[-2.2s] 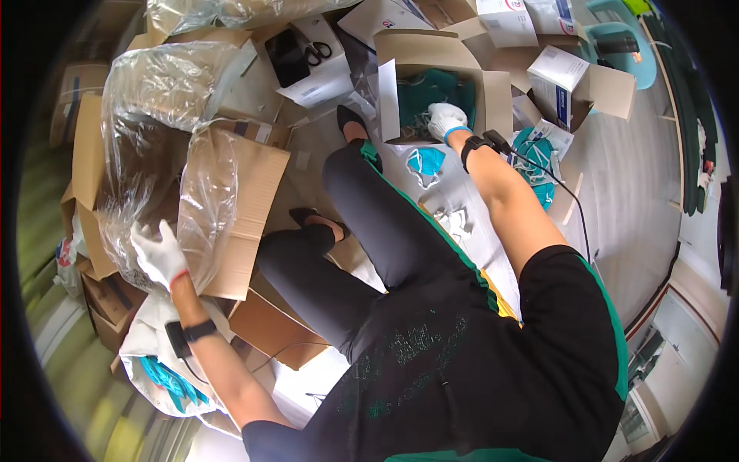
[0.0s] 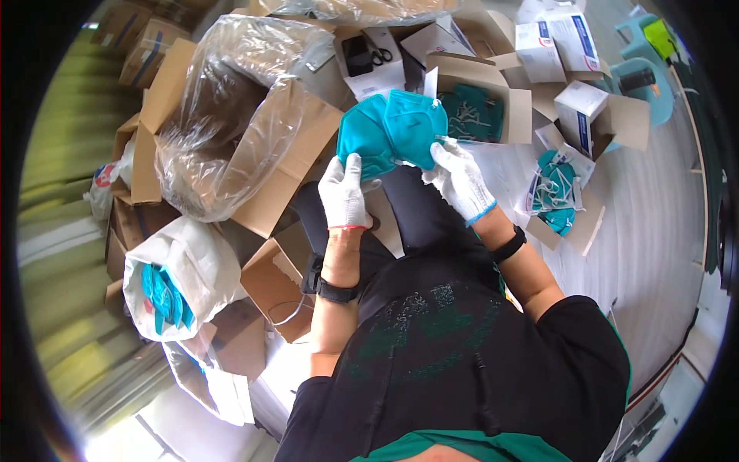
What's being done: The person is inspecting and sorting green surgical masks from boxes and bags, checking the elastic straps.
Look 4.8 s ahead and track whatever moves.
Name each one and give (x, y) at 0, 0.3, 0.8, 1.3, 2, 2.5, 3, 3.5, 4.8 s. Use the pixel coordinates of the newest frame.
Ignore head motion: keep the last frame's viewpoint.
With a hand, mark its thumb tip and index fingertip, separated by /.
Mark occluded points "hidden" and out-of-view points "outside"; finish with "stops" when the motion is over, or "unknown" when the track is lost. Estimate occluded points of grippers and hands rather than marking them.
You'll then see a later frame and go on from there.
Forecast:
teal folded mask: (365, 139) (339, 152) (328, 153) (335, 141) (303, 133) (302, 172) (322, 174) (327, 189) (299, 297)
teal folded mask: (416, 128) (397, 135) (406, 152) hidden hidden hidden hidden hidden hidden
bunch of white elastic straps: (441, 167) (441, 151) (432, 149) (421, 147) (357, 191) (363, 228) (379, 222) (382, 233) (362, 260)
left hand: (356, 154)/(365, 151) (322, 162)/(325, 158) (306, 159)/(304, 153) (319, 157)/(308, 149) (268, 156)/(281, 132) (286, 171)/(303, 163) (306, 175)/(322, 173) (321, 202)/(337, 199) (273, 223)/(283, 260)
right hand: (435, 145)/(427, 143) (425, 146)/(421, 147) (441, 126)/(417, 110) (390, 140)/(368, 113) (337, 174)/(325, 152) (338, 174)/(353, 191) (354, 175)/(365, 200) (367, 179)/(372, 200) (336, 211)/(356, 237)

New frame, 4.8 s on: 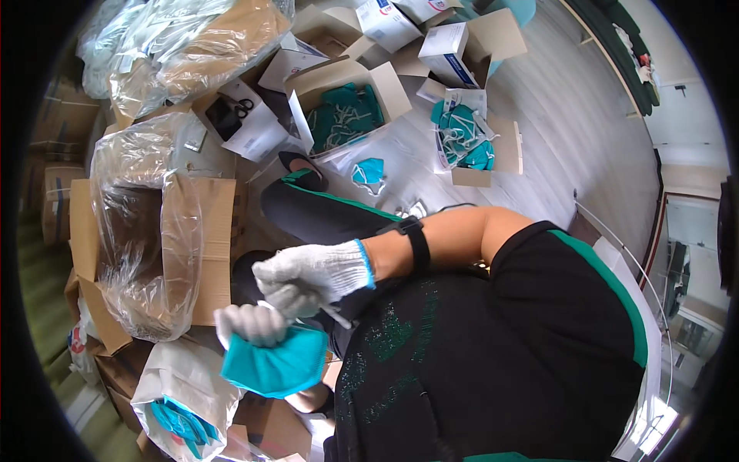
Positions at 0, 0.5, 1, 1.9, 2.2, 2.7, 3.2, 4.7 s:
teal folded mask: (275, 362) (283, 428) (211, 451) (246, 236) (240, 251) (223, 269) (262, 260) (280, 266)
bunch of white elastic straps: (306, 303) (356, 324) (324, 277) (292, 224) (307, 267) (291, 263) (293, 270) (345, 287)
left hand: (218, 310)/(243, 337) (207, 397)/(242, 414) (198, 410)/(202, 420) (232, 259)/(237, 245) (209, 268)/(218, 255) (199, 299)/(207, 280) (214, 265)/(236, 260) (233, 294)/(255, 281)
right hand: (261, 273)/(289, 286) (423, 361)/(422, 323) (433, 122)/(425, 113) (257, 212)/(266, 211) (269, 259)/(286, 267) (288, 268)/(293, 261) (265, 258)/(265, 255) (319, 284)/(300, 262)

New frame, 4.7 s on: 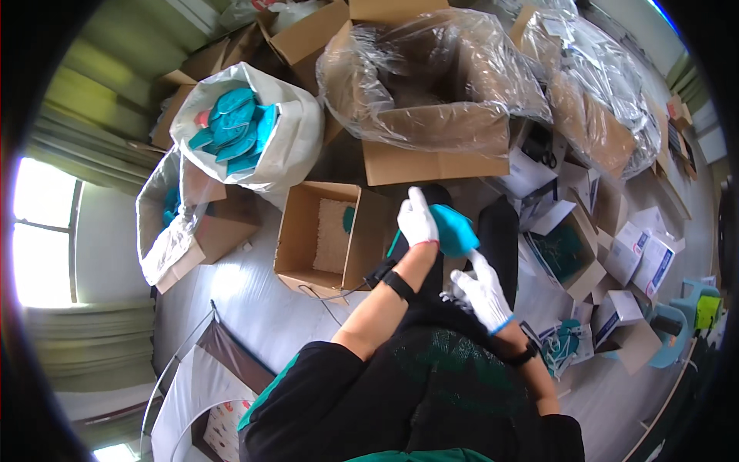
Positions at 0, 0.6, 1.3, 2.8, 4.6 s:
teal folded mask: (450, 231) (367, 151) hidden hidden hidden
bunch of white elastic straps: (456, 298) (476, 259) (513, 228) (492, 346) (508, 287)
left hand: (414, 187)/(424, 206) (351, 174)/(347, 179) (454, 186)/(466, 181) (456, 332)/(450, 332) (501, 297)/(498, 298)
right hand: (458, 276)/(464, 251) (485, 233)/(476, 229) (546, 194)/(505, 189) (503, 350)/(513, 346) (514, 288)/(510, 285)

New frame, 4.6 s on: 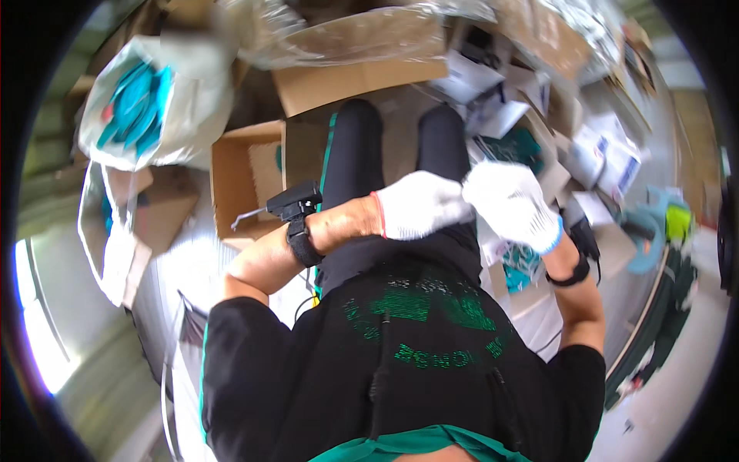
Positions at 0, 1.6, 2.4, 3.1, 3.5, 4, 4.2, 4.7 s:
bunch of white elastic straps: (468, 199) (239, 14) hidden hidden hidden hidden hidden hidden
left hand: (463, 212)/(459, 213) (307, 3)/(303, 3) (333, 142)/(332, 131) (315, 151)/(314, 147) (312, 150)/(310, 146) (313, 151)/(314, 146) stops
right hand: (476, 199)/(471, 196) (457, 171)/(442, 172) (518, 154)/(531, 155) (514, 139)/(531, 147) (513, 144)/(523, 136) (512, 137)/(535, 144) (509, 134)/(528, 135) (514, 131)/(520, 129)

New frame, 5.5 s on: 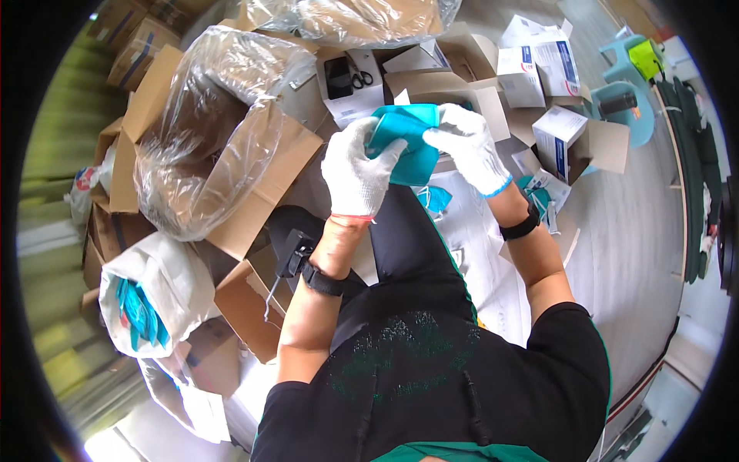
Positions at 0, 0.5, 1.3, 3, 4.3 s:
teal folded mask: (402, 141) (295, 172) (298, 166) (473, 186) (384, 191)
teal folded mask: (416, 121) (391, 124) hidden hidden hidden
left hand: (394, 140)/(378, 122) (286, 193)/(280, 181) (316, 190)/(294, 173) (305, 141)/(312, 144) (361, 164)/(357, 168)
right hand: (429, 134)/(426, 125) (425, 113)/(424, 112) (325, 201)/(321, 196) (466, 198)/(462, 200) (368, 212)/(371, 209)

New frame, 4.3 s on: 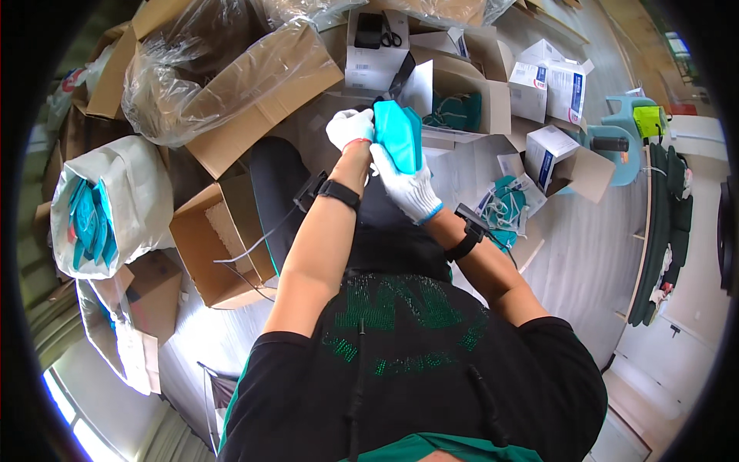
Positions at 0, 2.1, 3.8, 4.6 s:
teal folded mask: (398, 135) (378, 131) (382, 153) (390, 144)
left hand: (371, 110)/(365, 113) (341, 134)/(352, 150) (363, 130)/(363, 131) (344, 150)/(356, 160)
right hand: (376, 150)/(378, 150) (377, 161)/(376, 147) (373, 167)/(375, 151) (382, 164)/(379, 169)

